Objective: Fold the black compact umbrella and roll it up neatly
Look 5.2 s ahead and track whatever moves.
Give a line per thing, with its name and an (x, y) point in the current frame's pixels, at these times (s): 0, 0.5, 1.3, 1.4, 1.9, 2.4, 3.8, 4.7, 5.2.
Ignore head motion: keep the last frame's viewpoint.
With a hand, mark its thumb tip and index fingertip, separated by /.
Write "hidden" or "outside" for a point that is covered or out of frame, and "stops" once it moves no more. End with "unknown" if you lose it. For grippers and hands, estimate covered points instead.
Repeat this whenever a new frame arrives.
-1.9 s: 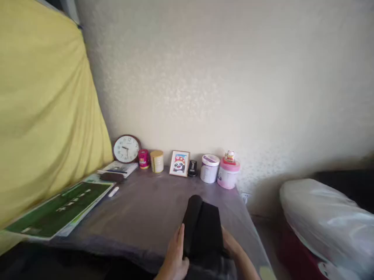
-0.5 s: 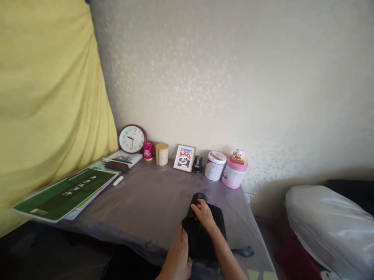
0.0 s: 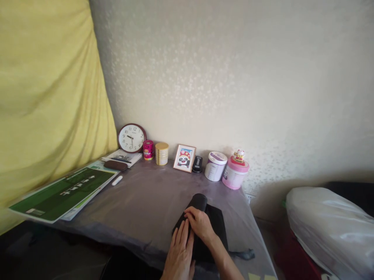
left hand: (188, 262)/(194, 230) (183, 263)/(192, 229) (185, 263)/(190, 227) (183, 264)/(190, 227) (181, 267)/(188, 227) (182, 269)/(189, 236) (181, 261)/(185, 224) (181, 267)/(187, 235) (180, 265)/(183, 236)

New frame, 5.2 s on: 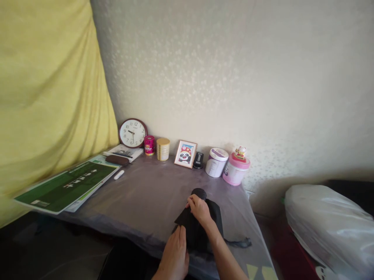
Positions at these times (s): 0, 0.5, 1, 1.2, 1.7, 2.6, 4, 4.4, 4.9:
left hand: (181, 256)/(184, 229) (191, 244)/(194, 224) (183, 241)/(189, 217) (184, 243)/(188, 217) (189, 243)/(188, 217) (185, 253)/(187, 216) (183, 249)/(185, 215) stops
right hand: (190, 199)/(187, 202) (189, 202)/(184, 206) (190, 211)/(185, 213) (191, 200)/(187, 205) (196, 199)/(191, 197) (222, 211)/(219, 213) (212, 209)/(208, 202) (211, 255)/(206, 259) (223, 217)/(220, 218)

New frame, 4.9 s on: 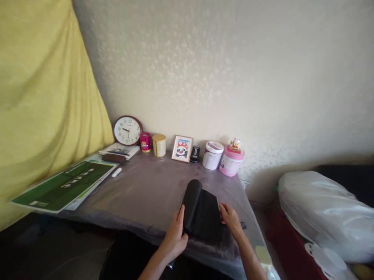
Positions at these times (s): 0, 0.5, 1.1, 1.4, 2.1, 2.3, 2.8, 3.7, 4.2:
left hand: (182, 236)/(182, 206) (182, 236)/(183, 205) (182, 237)/(183, 206) (183, 239)/(183, 207) (182, 237)/(178, 218) (187, 231)/(186, 214) (186, 233)/(187, 208) (182, 237)/(185, 206) (181, 235)/(183, 205)
right hand: (220, 205)/(217, 206) (215, 200)/(214, 203) (206, 192)/(205, 193) (195, 186)/(195, 185) (187, 192)/(186, 190) (185, 193)/(182, 196) (186, 196)/(182, 199) (205, 200)/(201, 198) (213, 201)/(211, 202)

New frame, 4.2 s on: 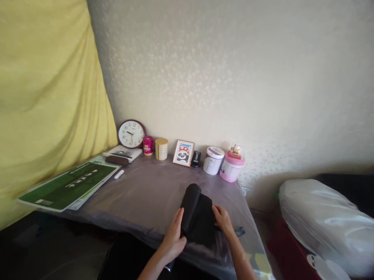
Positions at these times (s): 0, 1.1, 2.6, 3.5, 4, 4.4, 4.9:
black compact umbrella: (195, 215) (191, 215) (189, 214) (190, 213) (189, 213) stops
left hand: (181, 239)/(183, 209) (181, 241)/(183, 212) (178, 240)/(178, 215) stops
right hand: (213, 205)/(211, 207) (190, 192)/(191, 189) (185, 193)/(181, 196) (213, 211)/(209, 208) (203, 202)/(205, 200) (198, 194)/(197, 191) (187, 194)/(189, 189)

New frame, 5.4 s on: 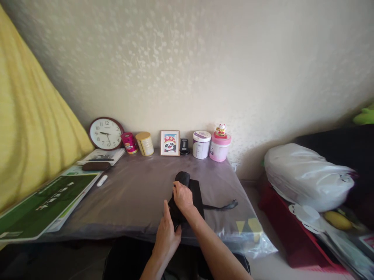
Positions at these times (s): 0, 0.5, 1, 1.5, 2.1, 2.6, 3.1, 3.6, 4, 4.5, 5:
left hand: (176, 224)/(167, 202) (177, 224)/(174, 202) (178, 228)/(179, 202) (177, 225)/(173, 201) (176, 224)/(172, 202) (177, 224)/(172, 202) (177, 223)/(172, 201) (175, 224)/(170, 203) (174, 222)/(169, 203) (173, 222)/(170, 206) (173, 223)/(169, 202)
right hand: (174, 188)/(173, 184) (189, 185)/(184, 181) (195, 186)/(191, 182) (188, 205)/(184, 206) (199, 188)/(199, 183) (195, 186)/(195, 182) (188, 182)/(188, 178) (185, 181)/(185, 177) (180, 181)/(181, 175) (175, 184)/(172, 180) (172, 195)/(165, 194)

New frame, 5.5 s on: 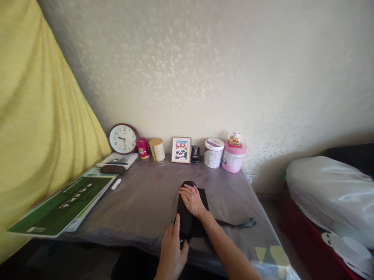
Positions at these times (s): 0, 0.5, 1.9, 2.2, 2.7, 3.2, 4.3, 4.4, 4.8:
left hand: (182, 240)/(178, 215) (183, 239)/(178, 215) (182, 239)/(177, 215) (182, 239)/(178, 215) (182, 239)/(178, 215) (181, 242)/(180, 216) (182, 246)/(176, 227) (184, 248)/(181, 241) (193, 246)/(191, 246)
right hand: (183, 195)/(178, 194) (206, 186)/(205, 183) (191, 197)/(191, 192) (190, 194)/(189, 193) (195, 192)/(194, 188) (187, 191)/(193, 185) (183, 196)/(193, 185) (183, 195)/(193, 185) (185, 195)/(196, 186)

